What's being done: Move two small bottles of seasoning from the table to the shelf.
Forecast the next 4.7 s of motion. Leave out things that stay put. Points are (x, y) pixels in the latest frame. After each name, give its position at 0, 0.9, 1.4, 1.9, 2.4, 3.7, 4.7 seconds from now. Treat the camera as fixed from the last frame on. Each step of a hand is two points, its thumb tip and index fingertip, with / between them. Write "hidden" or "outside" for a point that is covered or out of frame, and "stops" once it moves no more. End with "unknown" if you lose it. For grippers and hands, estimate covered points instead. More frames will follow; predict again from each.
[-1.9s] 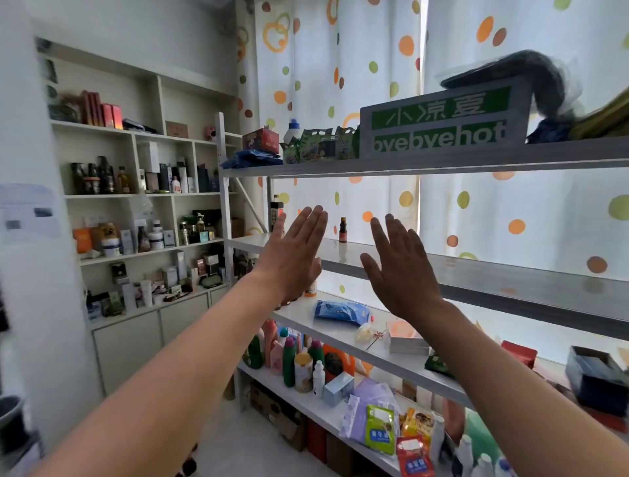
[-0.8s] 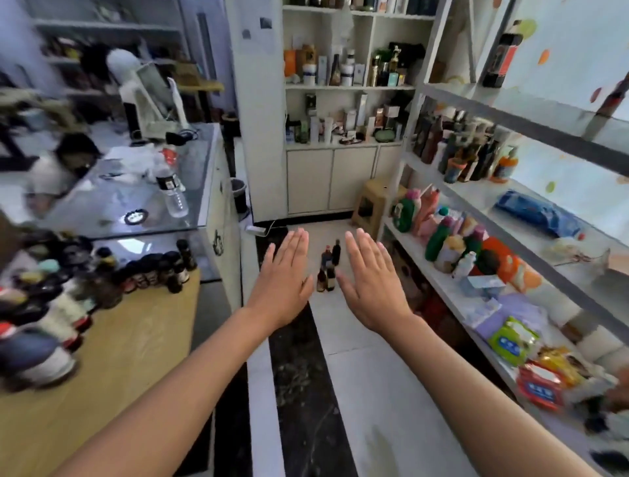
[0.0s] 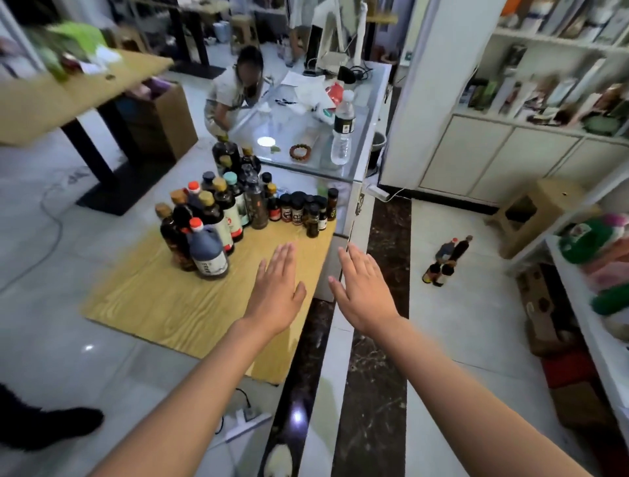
small amber oil bottle with black cap: (313, 222) (313, 222) (313, 222) (315, 227) (316, 226) outside outside
small dark soy sauce bottle with white label: (321, 214) (321, 214) (321, 214) (323, 212) (335, 215) outside outside
left hand: (303, 278)/(290, 239) (316, 215)/(304, 196) (316, 215)/(303, 196) (321, 221)/(317, 212) (324, 220)/(319, 211) outside outside
right hand: (331, 273)/(341, 244) (339, 222)/(335, 202) (338, 211)/(320, 188) (332, 206)/(322, 204) (338, 210)/(332, 202) outside outside

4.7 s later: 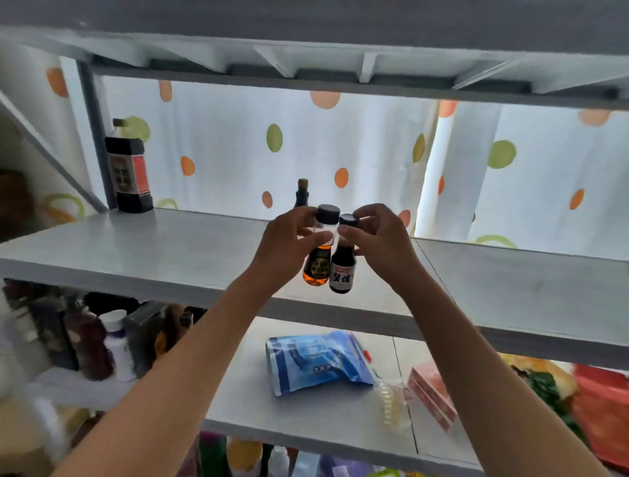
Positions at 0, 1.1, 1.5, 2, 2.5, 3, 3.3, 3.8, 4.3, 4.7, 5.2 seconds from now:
small amber oil bottle with black cap: (319, 248) (332, 224) (323, 211) (316, 209) (316, 208) (315, 204) (315, 210) stops
small dark soy sauce bottle with white label: (344, 256) (348, 227) (336, 213) (330, 210) stops
left hand: (329, 234)/(328, 215) (336, 234)/(336, 218) (326, 220)/(326, 208) (313, 221)/(314, 219) (312, 223)/(314, 222) (317, 226)/(321, 225) (328, 242)/(328, 239) (330, 292)/(317, 275) (313, 451)/(292, 397) outside unknown
right hand: (339, 227)/(353, 218) (345, 242)/(351, 237) (333, 223)/(340, 220) (326, 221)/(332, 216) (328, 225)/(331, 220) (344, 236)/(343, 236) (341, 251)/(351, 242) (355, 298)/(357, 280) (360, 435)/(339, 377) outside unknown

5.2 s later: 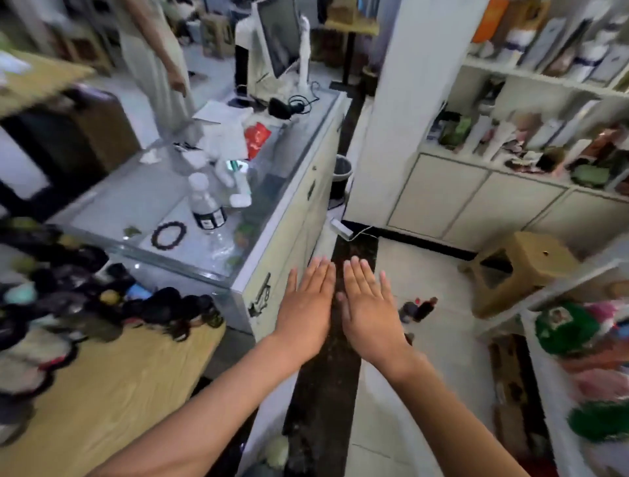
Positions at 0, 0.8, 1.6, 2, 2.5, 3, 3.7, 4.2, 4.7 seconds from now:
small amber oil bottle with black cap: (194, 311) (138, 325) (168, 320) (177, 312) (281, 259) (570, 288) outside outside outside
small amber oil bottle with black cap: (210, 312) (184, 311) (199, 308) (200, 303) (303, 258) (595, 309) outside hidden outside
left hand: (323, 293)/(329, 255) (147, 336)/(142, 306) (172, 328)/(172, 314) (190, 308)/(178, 296) (294, 246)/(281, 226) (591, 282)/(575, 253) outside unknown
right hand: (344, 292)/(347, 258) (189, 326)/(189, 302) (207, 315)/(204, 308) (205, 306)/(204, 293) (301, 249)/(308, 232) (602, 289)/(613, 276) outside unknown

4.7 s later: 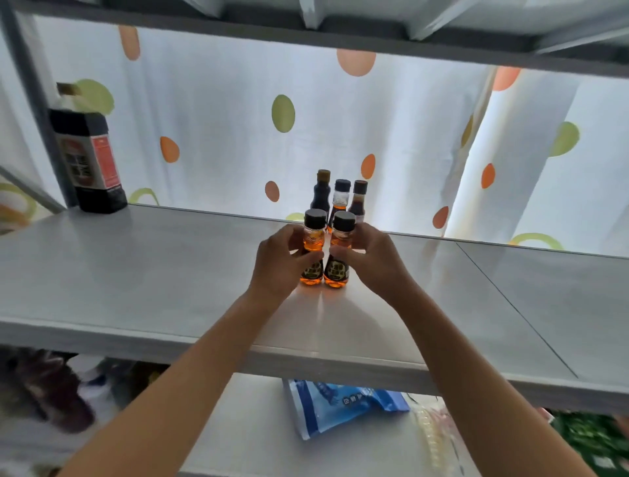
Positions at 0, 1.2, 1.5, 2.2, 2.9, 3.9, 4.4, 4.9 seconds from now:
small amber oil bottle with black cap: (313, 248) (316, 210) (317, 210) (318, 209) (323, 215) stops
small amber oil bottle with black cap: (339, 250) (334, 213) (336, 212) (338, 213) stops
left hand: (321, 253)/(311, 234) (318, 234)/(308, 226) (317, 234)/(309, 225) (318, 234)/(308, 230) (314, 281)/(312, 286) outside unknown
right hand: (335, 251)/(335, 233) (335, 239)/(339, 225) (336, 237)/(340, 229) (341, 242)/(348, 230) (355, 280)/(358, 275) outside unknown

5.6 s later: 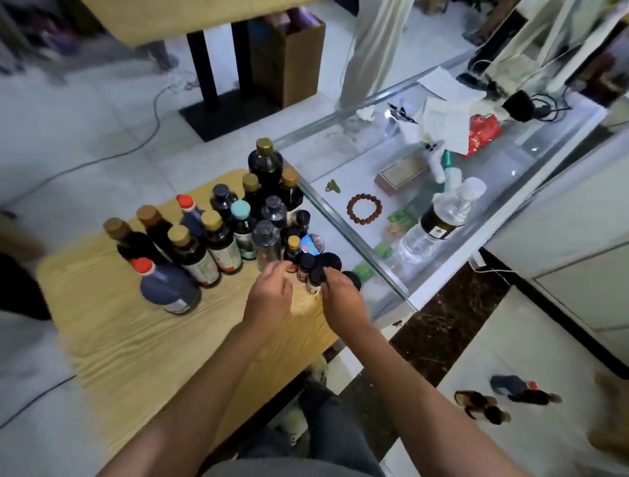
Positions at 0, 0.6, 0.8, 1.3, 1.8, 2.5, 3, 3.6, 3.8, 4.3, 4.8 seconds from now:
red chili powder shaker with black cap: (305, 267) (306, 259) (306, 261) (303, 285) (354, 315) outside hidden hidden hidden hidden hidden
black pepper shaker with black cap: (314, 280) (315, 277) (317, 278) (325, 286) (375, 334) outside hidden hidden hidden hidden hidden
left hand: (288, 280)/(290, 263) (307, 277)/(312, 250) (304, 274)/(307, 250) (301, 290)/(302, 266) (356, 314)/(352, 294) outside unknown
right hand: (327, 285)/(326, 268) (314, 283)/(315, 264) (317, 283)/(314, 265) (322, 290)/(331, 272) (378, 330)/(384, 310) outside unknown

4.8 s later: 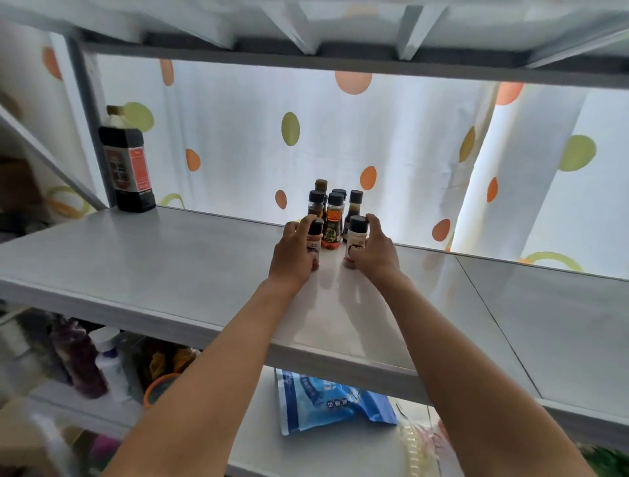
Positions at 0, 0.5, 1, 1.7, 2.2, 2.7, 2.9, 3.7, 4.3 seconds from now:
red chili powder shaker with black cap: (313, 244) (311, 230) (310, 229) (309, 229) (309, 230) (309, 230) (309, 230) hidden hidden
black pepper shaker with black cap: (356, 241) (354, 230) (351, 226) (350, 226) (350, 227) (350, 227) (350, 227) hidden hidden
left hand: (310, 256)/(315, 218) (312, 246)/(300, 202) (308, 242)/(300, 225) (311, 249)/(289, 234) (304, 259)/(285, 248) (326, 316)/(306, 294) (367, 379)/(340, 339) unknown
right hand: (356, 254)/(364, 219) (350, 238)/(359, 234) (343, 242)/(353, 237) (352, 246)/(358, 241) (355, 272)/(364, 260) (384, 342)/(384, 311) (418, 390)/(409, 343) unknown

